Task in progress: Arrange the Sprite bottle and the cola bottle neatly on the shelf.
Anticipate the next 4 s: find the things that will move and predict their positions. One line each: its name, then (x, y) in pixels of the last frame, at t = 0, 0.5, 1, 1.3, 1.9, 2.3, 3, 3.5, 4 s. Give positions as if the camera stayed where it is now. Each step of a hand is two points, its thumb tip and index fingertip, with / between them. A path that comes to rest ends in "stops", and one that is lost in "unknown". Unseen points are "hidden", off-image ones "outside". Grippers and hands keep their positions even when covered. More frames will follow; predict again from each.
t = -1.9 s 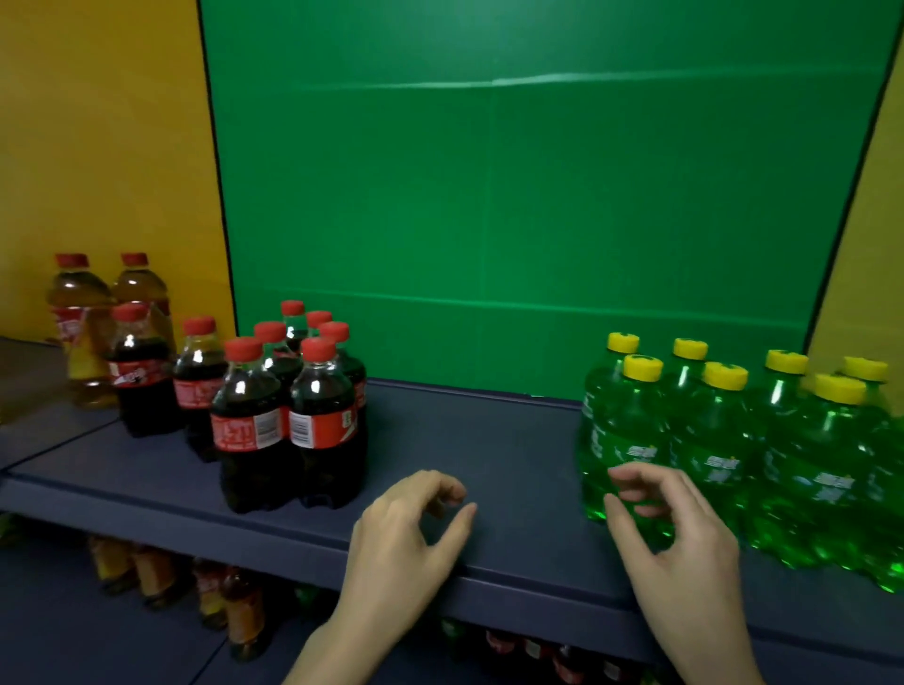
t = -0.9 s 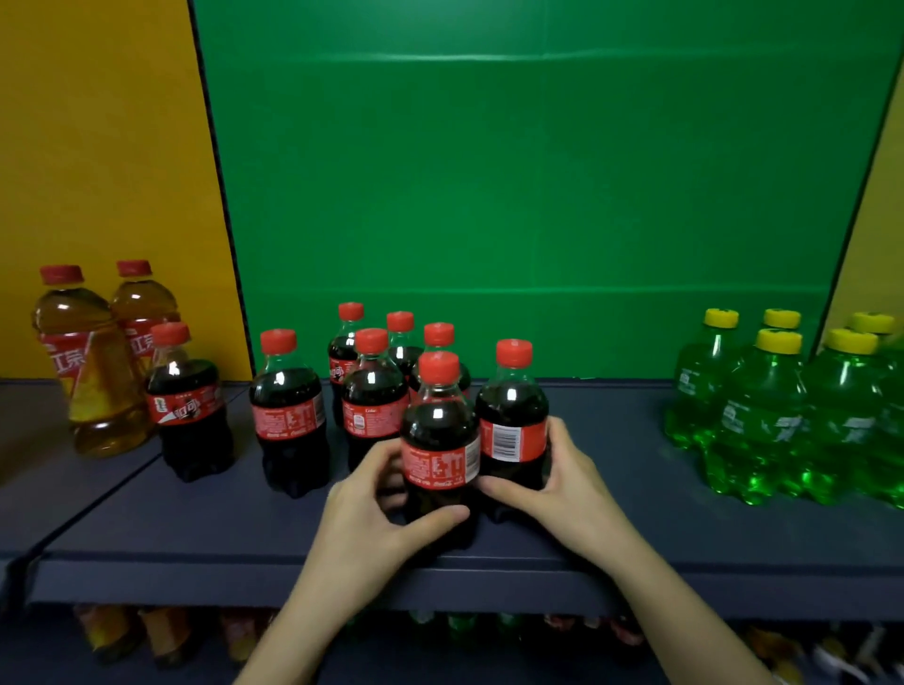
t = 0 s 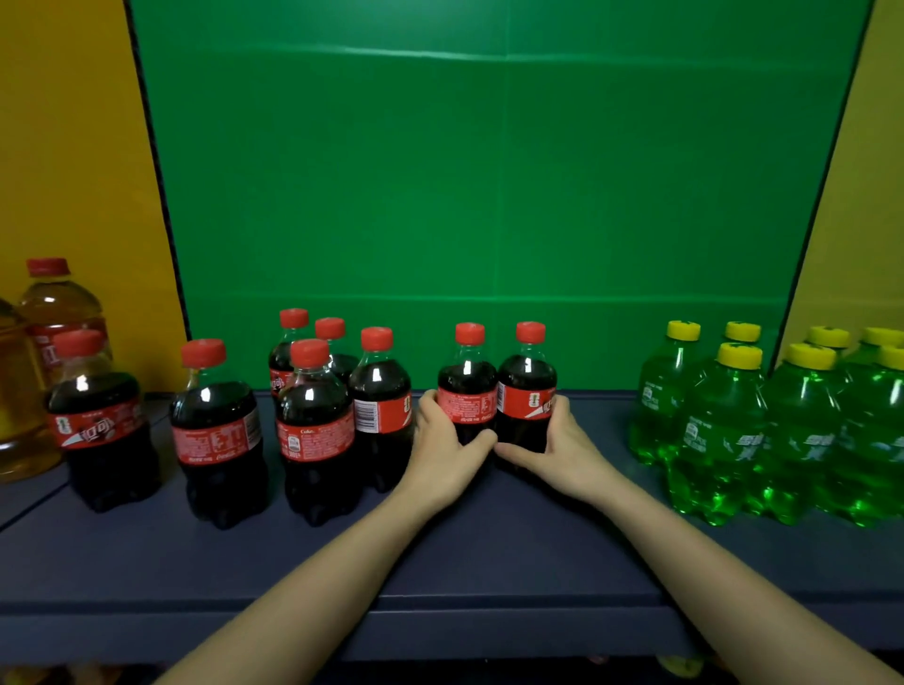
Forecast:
small cola bottle: (527, 395) (530, 397) (536, 398) (532, 396) (525, 363) stops
small cola bottle: (316, 431) (316, 431) (316, 431) (316, 431) (316, 431) (316, 431) (325, 430) (424, 442) (456, 438)
small cola bottle: (380, 410) (380, 410) (380, 410) (380, 410) (380, 410) (380, 410) (401, 422) (523, 442) (569, 433)
left hand: (489, 429)/(446, 386) (491, 437)/(458, 389) (493, 442)/(457, 391) (494, 434)/(457, 389) (487, 449)/(447, 393) (337, 475)/(267, 427) (373, 463)/(313, 417) (474, 494)/(419, 415) (490, 496)/(437, 415)
right hand: (494, 443)/(528, 397) (503, 440)/(529, 394) (508, 441)/(536, 397) (506, 440)/(538, 395) (525, 415)/(564, 370) (392, 446)/(406, 379) (378, 482)/(406, 414) (484, 502)/(516, 437) (545, 480)/(564, 422)

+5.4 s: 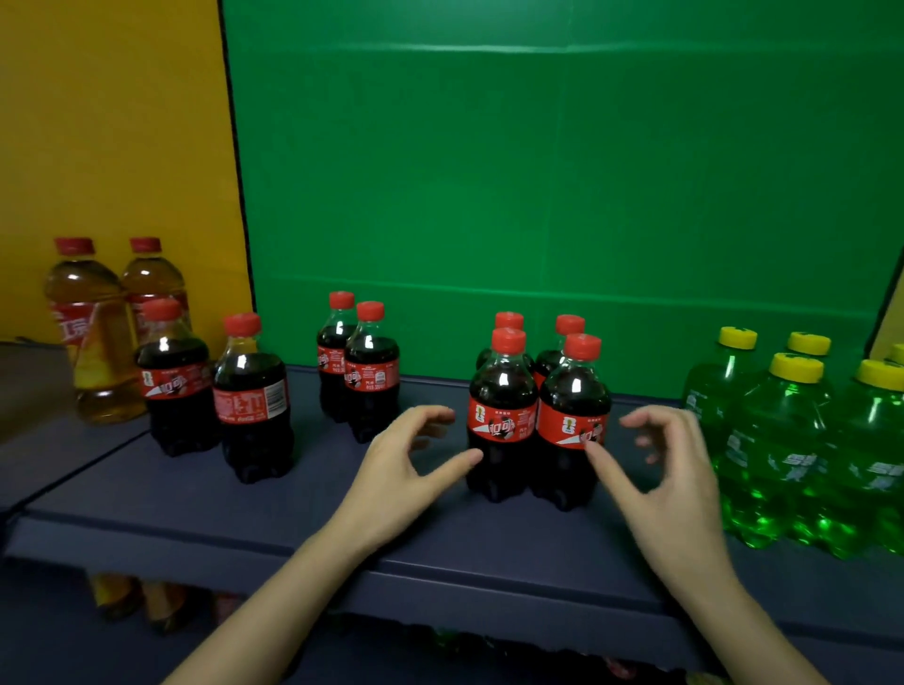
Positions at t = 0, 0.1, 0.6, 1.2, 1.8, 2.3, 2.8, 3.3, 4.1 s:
small cola bottle: (336, 357) (336, 357) (328, 352) (356, 364) (378, 371) (380, 358) stops
small cola bottle: (371, 371) (371, 371) (368, 368) (407, 370) (430, 374) (434, 328) stops
small cola bottle: (175, 377) (175, 377) (175, 377) (175, 377) (175, 377) (175, 377) (178, 377) (190, 385) (341, 407)
small cola bottle: (253, 398) (253, 398) (253, 398) (253, 398) (253, 398) (253, 398) (261, 389) (276, 401) (422, 415)
left hand: (487, 454)/(463, 419) (421, 432)/(408, 415) (339, 400)/(301, 365) (377, 415)/(356, 385) (392, 420)/(374, 384) (326, 440)/(326, 397) (173, 437)/(138, 385) (196, 430)/(183, 376) (345, 459)/(329, 403)
right hand: (583, 449)/(614, 422) (560, 452)/(575, 438) (343, 411)/(395, 357) (383, 415)/(435, 381) (411, 414)/(460, 388) (396, 438)/(457, 399) (150, 438)/(250, 372) (203, 438)/(257, 374) (364, 463)/(425, 408)

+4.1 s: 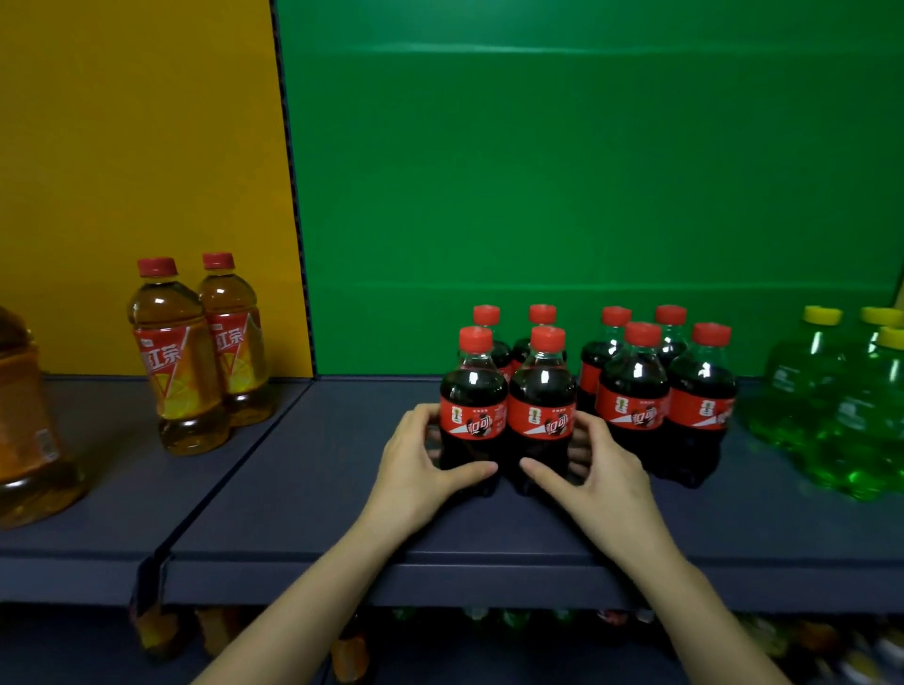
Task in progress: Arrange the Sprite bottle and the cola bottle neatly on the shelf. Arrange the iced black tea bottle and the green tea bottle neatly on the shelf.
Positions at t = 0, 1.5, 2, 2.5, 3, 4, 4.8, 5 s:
small cola bottle: (473, 412) (493, 402) stops
small cola bottle: (542, 412) (563, 406) stops
iced black tea bottle: (175, 357) (175, 357) (179, 356) (163, 348) (160, 346) (3, 327) stops
iced black tea bottle: (233, 339) (233, 339) (233, 339) (236, 341) (233, 348) (165, 285) stops
iced black tea bottle: (24, 421) (24, 421) (24, 421) (24, 421) (24, 421) (24, 421) (14, 382) (22, 386)
left hand: (496, 462)/(461, 409) (177, 409)/(157, 395) (211, 396)/(169, 347) (192, 384)/(161, 351) (184, 387)/(161, 350) outside outside outside
right hand: (519, 464)/(555, 406) (347, 460)/(335, 459) (226, 378)/(264, 349) (200, 386)/(257, 351) (196, 398)/(252, 356) outside/(35, 365) outside/(28, 390) outside/(37, 390)

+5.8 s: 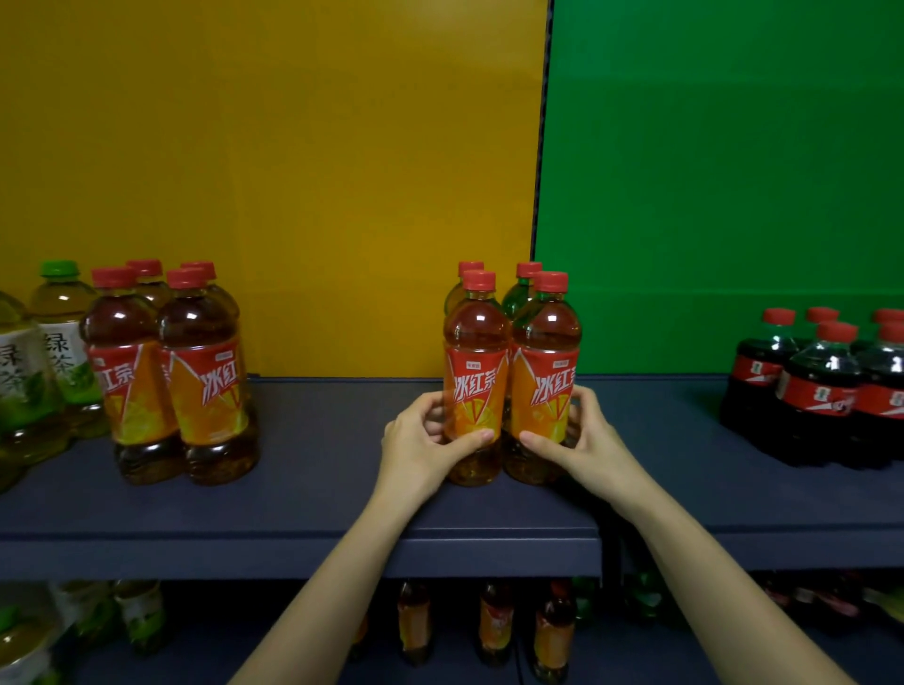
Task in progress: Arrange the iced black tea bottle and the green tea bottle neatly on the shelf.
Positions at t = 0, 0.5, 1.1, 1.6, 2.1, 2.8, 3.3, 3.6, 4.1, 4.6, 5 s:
iced black tea bottle: (542, 379) (536, 372) (561, 374) stops
iced black tea bottle: (476, 379) (472, 370) (496, 369) stops
iced black tea bottle: (129, 376) (129, 376) (129, 376) (136, 375) (141, 381) (317, 359) (351, 348) (358, 347) (327, 320) stops
iced black tea bottle: (205, 376) (205, 376) (205, 376) (199, 376) (205, 381) (376, 359) (404, 347) (409, 345) (389, 286) stops
iced black tea bottle: (150, 287) (150, 287) (150, 287) (150, 287) (150, 287) (150, 287) (150, 287) (150, 287) (150, 287) (151, 351) (187, 355)
iced black tea bottle: (209, 282) (209, 282) (209, 282) (209, 282) (209, 282) (209, 282) (209, 282) (209, 282) (209, 282) (212, 358) (284, 356)
left hand: (494, 430)/(455, 389) (492, 421)/(452, 383) (227, 405)/(224, 407) (154, 422)/(126, 384) (163, 440)/(158, 395) (326, 407)/(314, 368) (362, 393)/(350, 356) (369, 402)/(358, 368) (159, 389)/(119, 353) (176, 384)/(165, 352) (218, 390)/(196, 351)
right hand: (516, 437)/(546, 383) (510, 431)/(542, 381) (400, 416)/(391, 411) (186, 440)/(222, 389) (180, 438)/(217, 381) (342, 399)/(388, 370) (374, 382)/(428, 358) (382, 383)/(433, 356) (199, 402)/(254, 348) (175, 389)/(241, 350) (248, 388)/(313, 338)

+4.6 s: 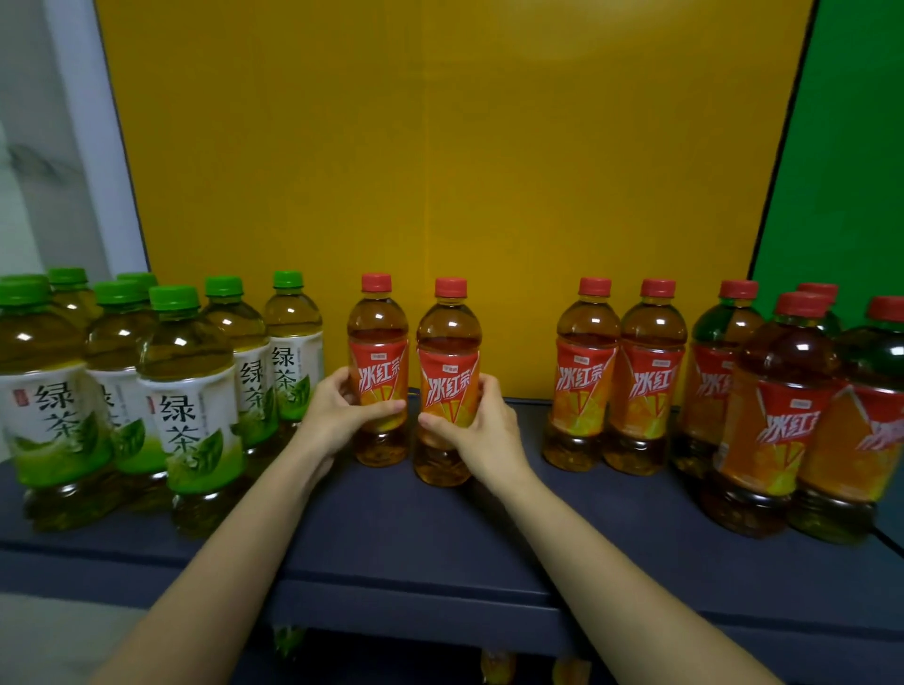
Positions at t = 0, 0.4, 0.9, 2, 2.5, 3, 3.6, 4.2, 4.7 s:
iced black tea bottle: (379, 370) (451, 383) (613, 403) (599, 408) stops
iced black tea bottle: (448, 381) (554, 387) (683, 409) (677, 413) (677, 413) (677, 413) (677, 413) hidden hidden
green tea bottle: (294, 353) (294, 353) (294, 353) (294, 353) (294, 353) (297, 359) (359, 369) (428, 377) (424, 374)
green tea bottle: (192, 411) (192, 411) (192, 411) (192, 411) (192, 411) (192, 411) (213, 405) (371, 374) (377, 373)
left hand: (406, 408)/(381, 370) (484, 423)/(446, 376) (653, 457)/(591, 406) (582, 480)/(558, 458) (208, 465)/(189, 456) (203, 487)/(150, 434) (249, 454)/(196, 426) (392, 412)/(358, 381) (400, 407)/(358, 383)
right hand: (414, 414)/(462, 371) (526, 424)/(571, 366) (654, 444)/(692, 392) (680, 489)/(721, 430) (410, 478)/(402, 470) (284, 407)/(323, 356) (343, 400)/(372, 367) (414, 411)/(438, 374) (407, 408)/(438, 372)

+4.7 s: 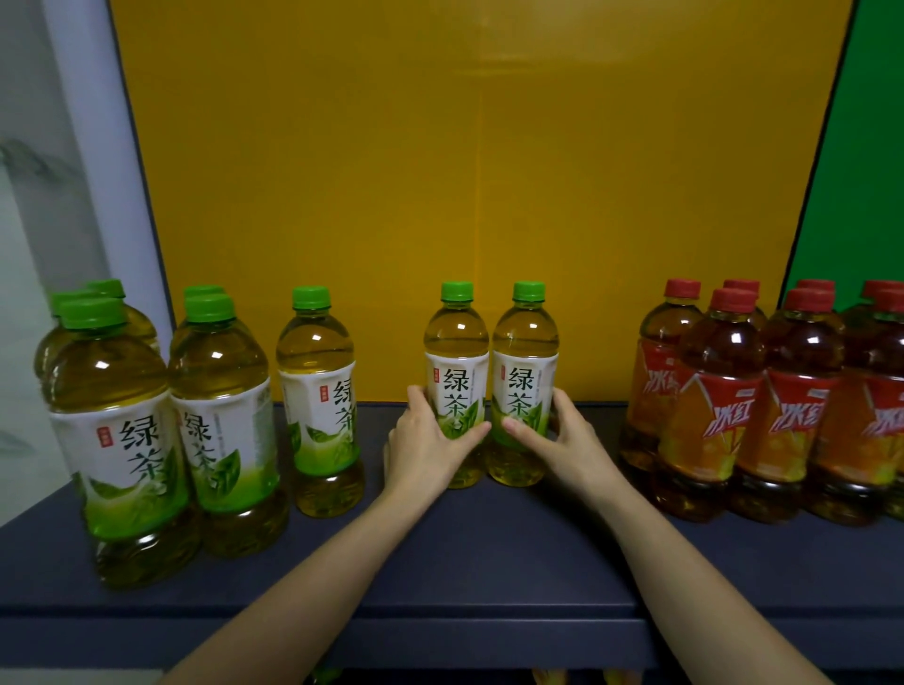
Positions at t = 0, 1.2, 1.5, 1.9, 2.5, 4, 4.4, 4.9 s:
green tea bottle: (523, 384) (503, 385) stops
green tea bottle: (319, 401) (319, 401) (324, 401) (341, 403) (434, 413) (539, 413) stops
green tea bottle: (225, 424) (225, 424) (225, 426) (256, 421) (312, 420) (460, 414) stops
left hand: (488, 419)/(434, 395) (245, 496)/(192, 435) (277, 506)/(184, 434) (286, 471)/(213, 412) (354, 459)/(322, 414) (475, 494)/(452, 433) (368, 494)/(358, 457) (130, 476)/(48, 423)
right hand: (500, 420)/(519, 380) (350, 446)/(371, 385) (291, 469)/(319, 394) (296, 469)/(321, 404) (389, 473)/(419, 407) (533, 494)/(539, 420) (550, 458)/(558, 442) (235, 457)/(257, 402)

